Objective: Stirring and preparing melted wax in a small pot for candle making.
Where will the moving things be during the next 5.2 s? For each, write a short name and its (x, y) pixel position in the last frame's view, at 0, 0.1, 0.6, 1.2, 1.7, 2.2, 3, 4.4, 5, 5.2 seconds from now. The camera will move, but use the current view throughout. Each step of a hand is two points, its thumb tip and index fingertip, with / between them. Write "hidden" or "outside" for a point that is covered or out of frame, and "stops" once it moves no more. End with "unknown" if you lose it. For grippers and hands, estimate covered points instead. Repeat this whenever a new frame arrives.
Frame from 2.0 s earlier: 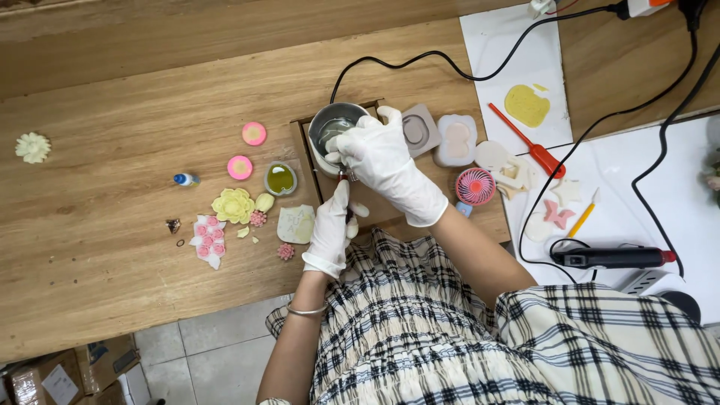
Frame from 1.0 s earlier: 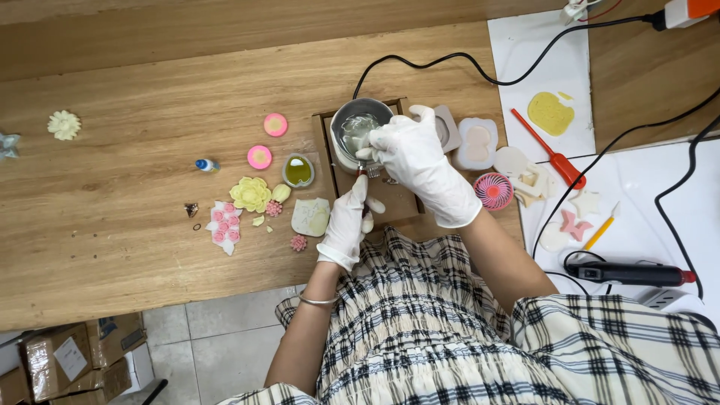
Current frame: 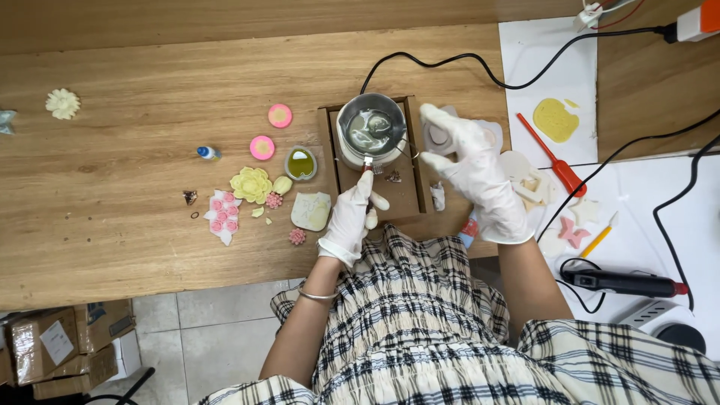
metal spoon with wire handle: (388, 134) (388, 134) (388, 134) (388, 134) (371, 142) (363, 136) (398, 127) (403, 133) stops
left hand: (365, 173)/(381, 207) (364, 173)/(381, 206) (363, 175)/(378, 209) (363, 175)/(378, 209) (365, 176)/(381, 210) (366, 176)/(382, 211) (368, 175)/(383, 205) (378, 188)/(377, 196) (377, 194)/(376, 190) (371, 200)/(377, 183)
right hand: (423, 159)/(425, 111) (447, 149)/(460, 107) (460, 149)/(492, 113) (451, 150)/(481, 96) (388, 159)/(380, 148) (388, 149)/(374, 146) (467, 109)/(444, 111) (466, 119)/(448, 124) stops

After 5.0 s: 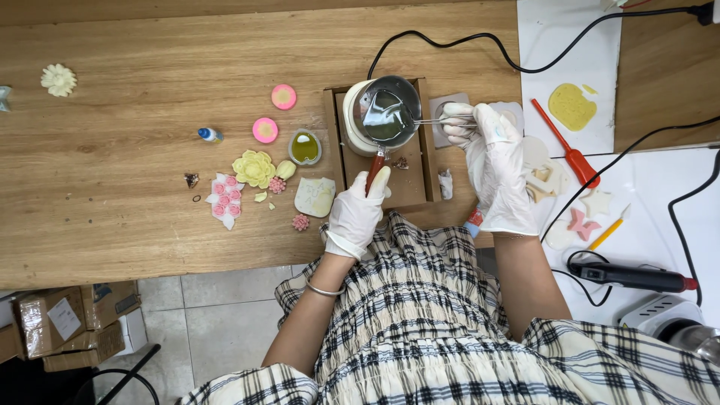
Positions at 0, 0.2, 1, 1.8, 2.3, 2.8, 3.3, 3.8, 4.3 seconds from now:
metal spoon with wire handle: (416, 121) (416, 123) (416, 121) (392, 118) (380, 116) (388, 115) (376, 126) (402, 119) (396, 113)
left hand: (384, 182)/(383, 178) (378, 188)/(385, 170) (383, 177)/(378, 183) (375, 193)/(383, 169) (376, 193)/(382, 170) (375, 193)/(382, 170) (370, 193)/(376, 173) (379, 185)/(381, 175) (382, 179)/(377, 183)
right hand: (481, 108)/(458, 111) (481, 108)/(458, 111) (478, 110)/(456, 111) (388, 145)/(386, 124) (386, 144)/(384, 124) (386, 144)/(384, 123) (376, 156)/(373, 133) (436, 120)/(424, 111) (439, 104)/(422, 103)

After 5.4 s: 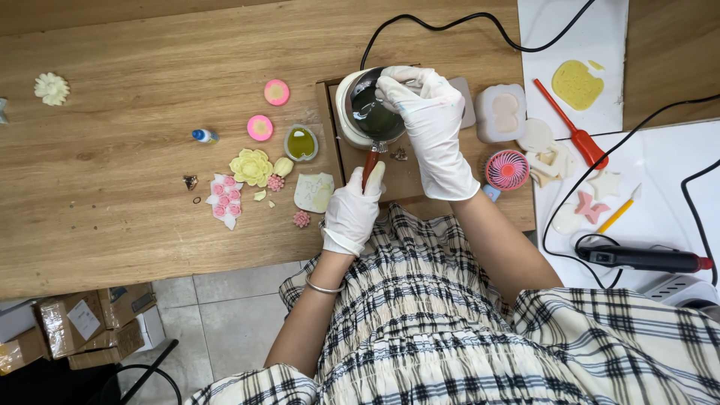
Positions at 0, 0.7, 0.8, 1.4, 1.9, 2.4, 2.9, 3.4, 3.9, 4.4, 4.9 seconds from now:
metal spoon with wire handle: (377, 90) (388, 86) (387, 92) (382, 96) (384, 97) (380, 97) (381, 93) (385, 86) (385, 90) (405, 89) (409, 91)
left hand: (375, 182)/(382, 165) (379, 172)/(376, 179) (379, 173)/(375, 178) (378, 174)/(375, 175) (379, 173)/(375, 177) (379, 173)/(376, 177) (380, 171)/(376, 178) (379, 172)/(375, 175) (377, 172)/(374, 174) (378, 172)/(374, 176) (375, 182)/(379, 165)
right hand: (387, 81)/(390, 74) (413, 83)/(406, 84) (415, 89)/(406, 88) (412, 87)/(399, 92) (420, 77)/(408, 84) (413, 74)/(402, 84) (420, 74)/(406, 83) (418, 68)/(408, 79) (415, 72)/(407, 82) (435, 70)/(424, 86) (431, 89)/(431, 67)

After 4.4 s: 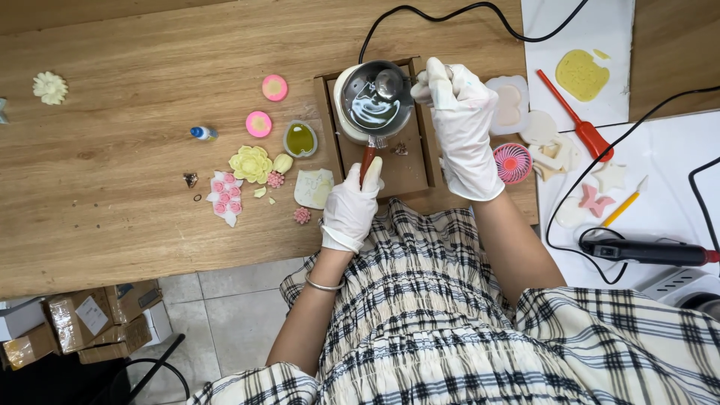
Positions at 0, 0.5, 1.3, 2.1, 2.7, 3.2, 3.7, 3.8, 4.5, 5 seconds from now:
metal spoon with wire handle: (403, 83) (407, 85) (406, 81) (404, 103) (404, 105) (413, 99) (451, 86) (460, 84) (468, 97) (464, 99)
right hand: (433, 63)/(422, 79) (430, 82)/(429, 60) (434, 80)/(428, 69) (444, 80)/(430, 85) (452, 77)/(435, 86) (463, 74)/(446, 81) (512, 62)/(492, 74) (521, 63)/(501, 73) (512, 80)/(498, 91) (493, 84)/(480, 91)

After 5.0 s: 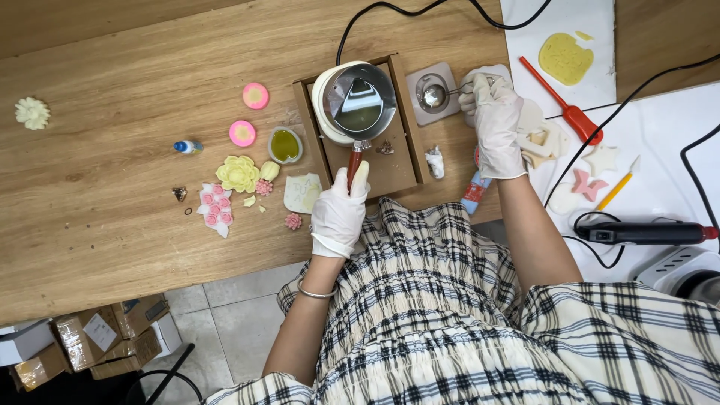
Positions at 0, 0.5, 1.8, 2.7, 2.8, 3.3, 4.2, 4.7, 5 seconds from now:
metal spoon with wire handle: (451, 92) (441, 96) (391, 107) (397, 99) (402, 96) (448, 78) (448, 93) (440, 93) (452, 70)
right hand: (479, 75)/(467, 83) (451, 96)/(451, 85) (425, 84)/(411, 88) (445, 74)/(430, 84) (452, 72)/(436, 81) (504, 58)/(483, 69) (471, 83)/(464, 88) (446, 107)/(446, 91) (505, 70)/(489, 66)

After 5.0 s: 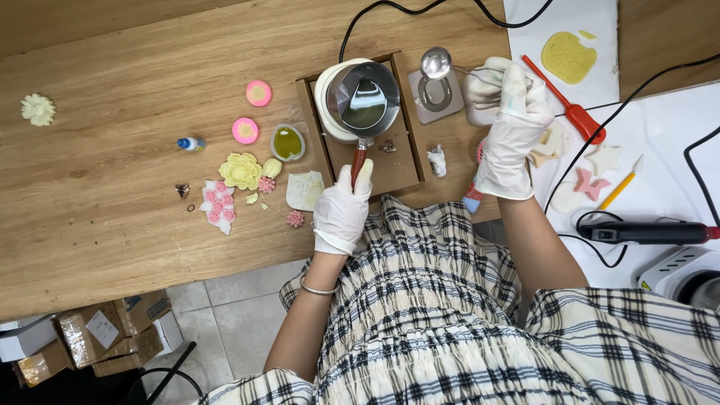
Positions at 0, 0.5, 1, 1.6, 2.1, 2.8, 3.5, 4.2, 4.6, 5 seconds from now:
metal spoon with wire handle: (457, 69) (397, 102) (396, 103) (406, 99) (442, 88) (454, 97) (439, 100) (407, 102) (394, 105) (396, 109)
right hand: (510, 68)/(494, 65) (426, 95)/(418, 87) (441, 81)/(425, 89) (457, 77)/(439, 85) (500, 66)/(481, 76) (490, 83)/(478, 93) (448, 111)/(448, 97) (460, 95)/(443, 89) (426, 95)/(416, 89) (439, 86)/(423, 94)

